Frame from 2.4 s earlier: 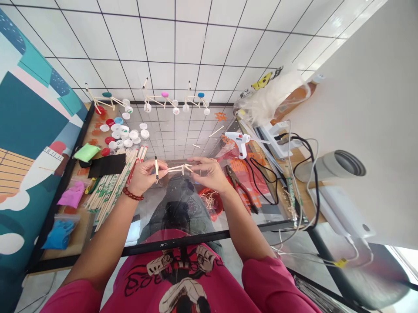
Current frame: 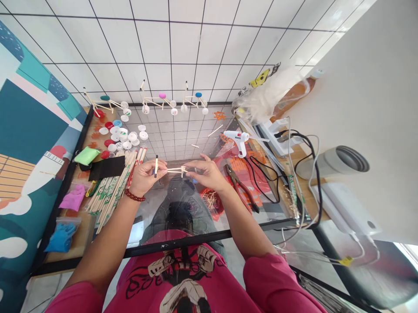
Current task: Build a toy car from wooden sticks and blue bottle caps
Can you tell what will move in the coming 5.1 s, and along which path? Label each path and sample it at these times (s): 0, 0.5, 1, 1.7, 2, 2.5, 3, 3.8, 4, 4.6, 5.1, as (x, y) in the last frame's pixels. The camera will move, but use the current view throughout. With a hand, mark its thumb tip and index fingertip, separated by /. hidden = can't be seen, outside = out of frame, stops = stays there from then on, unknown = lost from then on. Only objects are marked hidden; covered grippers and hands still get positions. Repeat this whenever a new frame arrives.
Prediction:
left hand: (168, 170)/(165, 172) (167, 167)/(165, 165) (167, 172)/(161, 157) (166, 169)/(164, 161) (164, 166)/(166, 167) (164, 165)/(167, 167) (165, 167)/(165, 165) (162, 166)/(163, 164) stops
right hand: (186, 174)/(182, 168) (185, 170)/(180, 165) (184, 171)/(179, 165) (182, 170)/(179, 164) (181, 169)/(178, 165) (181, 168)/(178, 166) (179, 173)/(178, 159) (183, 174)/(181, 167) (182, 175)/(181, 167) (193, 166)/(190, 159) (231, 150)/(234, 156)

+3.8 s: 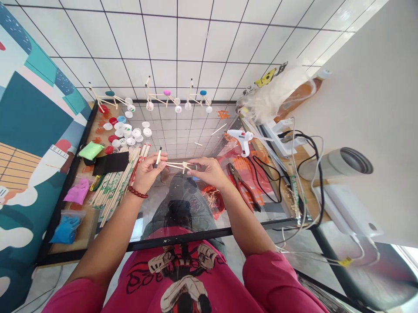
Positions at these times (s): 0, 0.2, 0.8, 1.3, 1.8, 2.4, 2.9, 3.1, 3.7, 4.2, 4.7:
white hot glue gun: (242, 138) (242, 138) (242, 138) (242, 138) (240, 136) (226, 147) (214, 158) (211, 161) (210, 161) (211, 161) (209, 158)
right hand: (186, 171)/(185, 164) (186, 172)/(184, 164) (197, 163)/(194, 156) (235, 148)/(238, 155) (231, 142)/(239, 136) (221, 156)/(219, 156) (211, 165)/(213, 165) (210, 167)/(212, 167) (209, 168)/(212, 169) (209, 167)/(214, 167) (207, 164)/(212, 166)

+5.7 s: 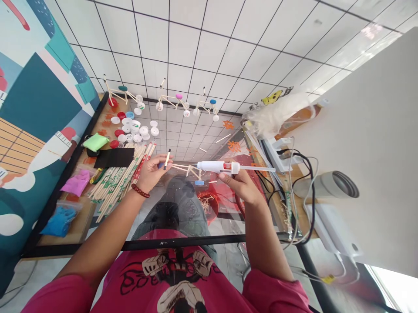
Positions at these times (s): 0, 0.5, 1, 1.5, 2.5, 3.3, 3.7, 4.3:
white hot glue gun: (220, 168) (235, 157) (239, 153) stops
right hand: (217, 174)/(217, 172) (229, 165)/(227, 160) (234, 158)/(233, 157) (198, 177)/(204, 175) (189, 174)/(191, 164) (193, 171)/(191, 171) stops

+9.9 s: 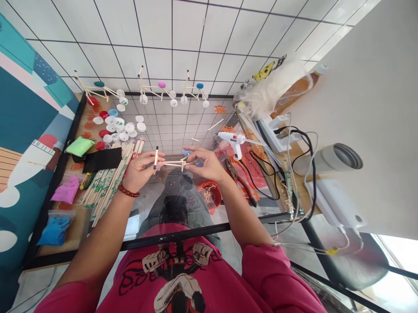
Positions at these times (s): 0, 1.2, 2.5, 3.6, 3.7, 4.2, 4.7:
stick axle with two blue cap wheels: (191, 160) (190, 162) (190, 168) stops
left hand: (162, 162)/(165, 161) (160, 159)/(160, 156) (168, 167)/(162, 151) stops
right hand: (185, 167)/(187, 164) (181, 162)/(179, 155) (181, 167)/(180, 160) stops

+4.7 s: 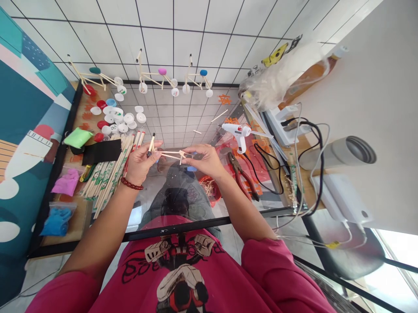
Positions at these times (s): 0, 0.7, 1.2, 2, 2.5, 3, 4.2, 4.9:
right hand: (180, 161)/(180, 154) (180, 161)/(181, 154) (180, 160)/(181, 155) (179, 165)/(181, 148) (182, 159)/(181, 153) (192, 156)/(191, 140) (183, 161)/(182, 155) (183, 160)/(181, 156)

